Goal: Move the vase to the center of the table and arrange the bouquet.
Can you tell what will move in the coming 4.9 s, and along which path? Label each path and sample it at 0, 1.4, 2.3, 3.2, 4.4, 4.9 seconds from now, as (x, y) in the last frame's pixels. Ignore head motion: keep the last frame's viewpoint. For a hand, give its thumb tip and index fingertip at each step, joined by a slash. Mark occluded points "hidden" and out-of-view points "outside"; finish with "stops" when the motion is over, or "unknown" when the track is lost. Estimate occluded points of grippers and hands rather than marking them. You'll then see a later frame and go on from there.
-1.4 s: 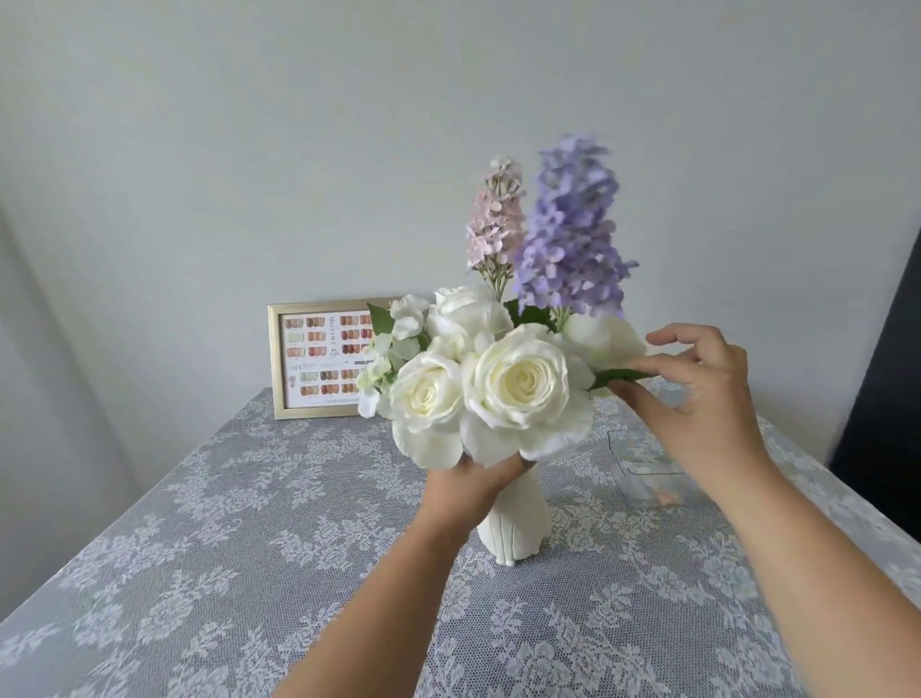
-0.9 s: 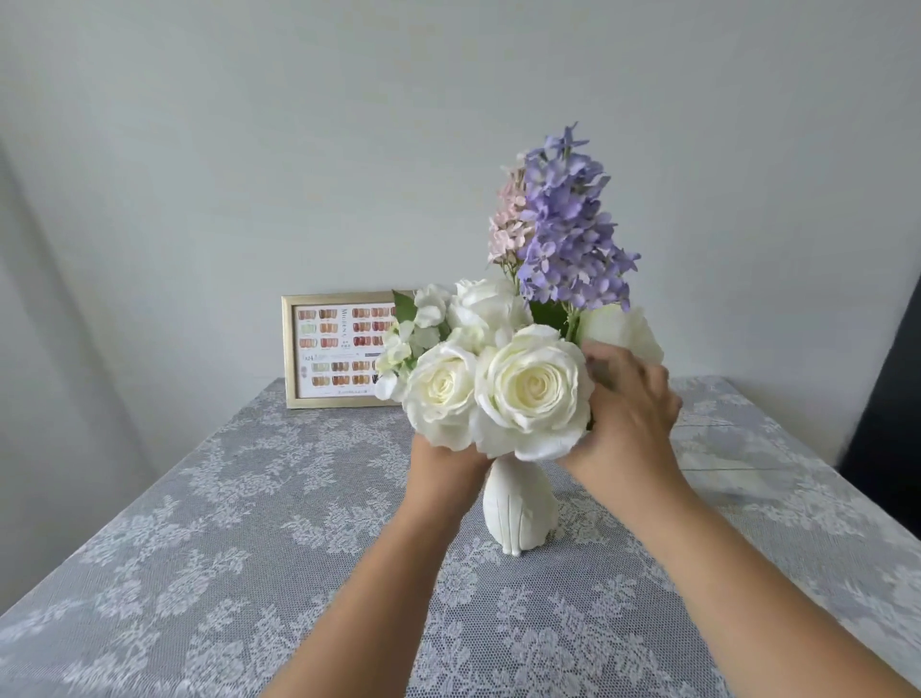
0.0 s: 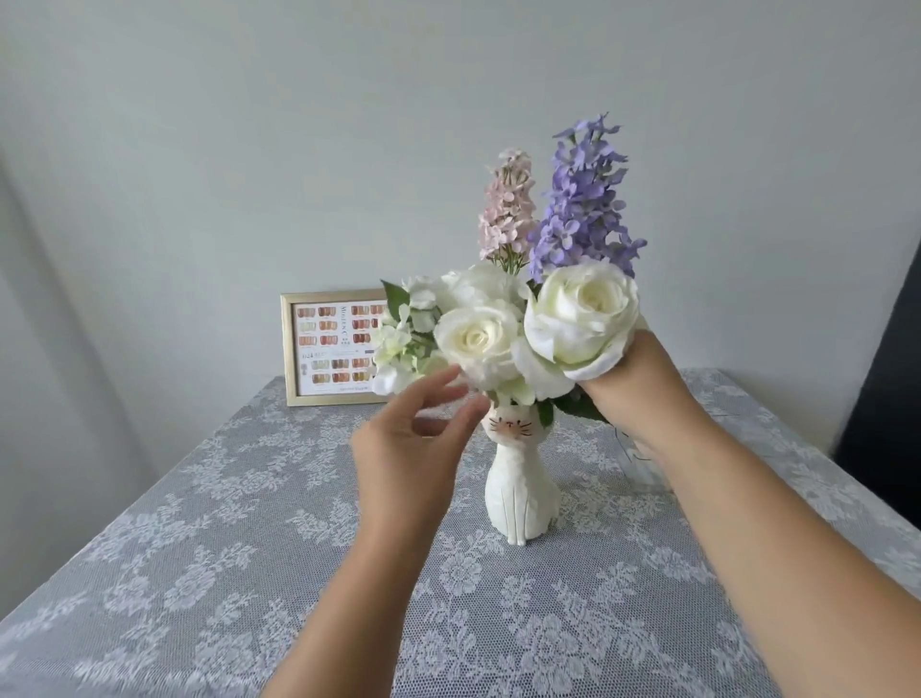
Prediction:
bouquet of white roses, hydrangea and lilacs: (521, 309) (527, 322) (547, 328) (529, 328) (539, 324) (537, 325)
left hand: (487, 403)/(462, 368) (517, 353)/(506, 308) (530, 350)/(551, 264) (487, 405)/(441, 379) (492, 393)/(501, 334) (495, 370)/(501, 337)
right hand: (558, 358)/(566, 369) (544, 386)/(556, 363) (562, 411)/(564, 349) (544, 420)/(553, 356) (563, 391)/(580, 345) (581, 392)/(590, 345)

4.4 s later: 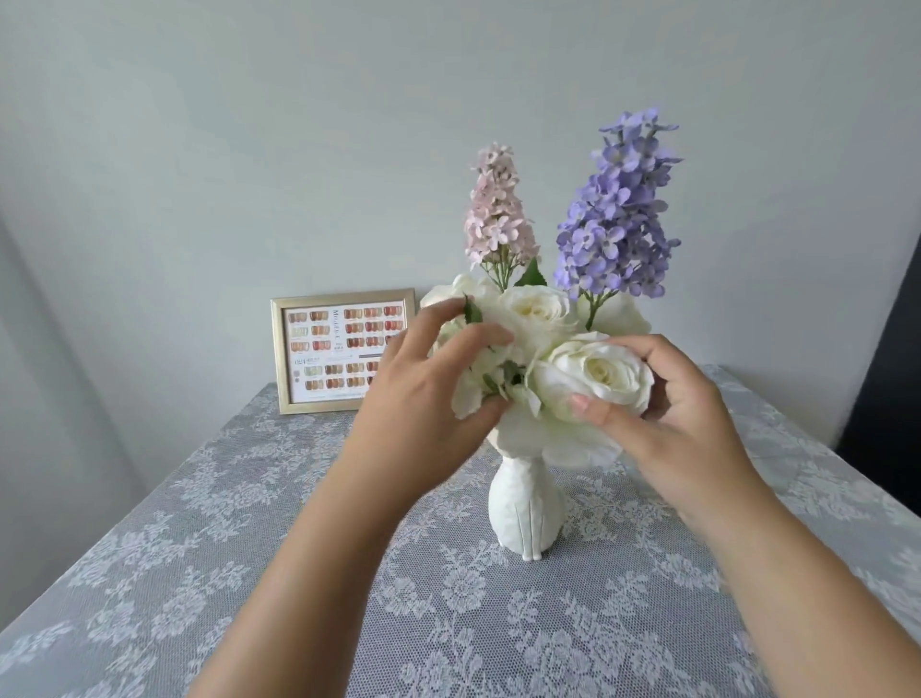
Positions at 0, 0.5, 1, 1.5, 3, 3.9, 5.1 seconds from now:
white cat-shaped vase: (525, 502) (525, 502) (525, 502) (525, 502) (525, 502) (529, 504) (502, 367)
bouquet of white roses, hydrangea and lilacs: (544, 328) (542, 329) (538, 335) (538, 336) (534, 326) (537, 335) (511, 264)
left hand: (495, 401)/(502, 339) (498, 378)/(503, 342) (386, 385)/(382, 359) (511, 430)/(508, 402) (516, 366)/(519, 311) (518, 495)/(511, 454) (501, 341)/(494, 341)
right hand: (572, 400)/(587, 349) (591, 401)/(599, 349) (620, 406)/(625, 360) (618, 411)/(620, 358) (555, 334)/(531, 316) (527, 506)/(537, 453) (503, 355)/(510, 342)

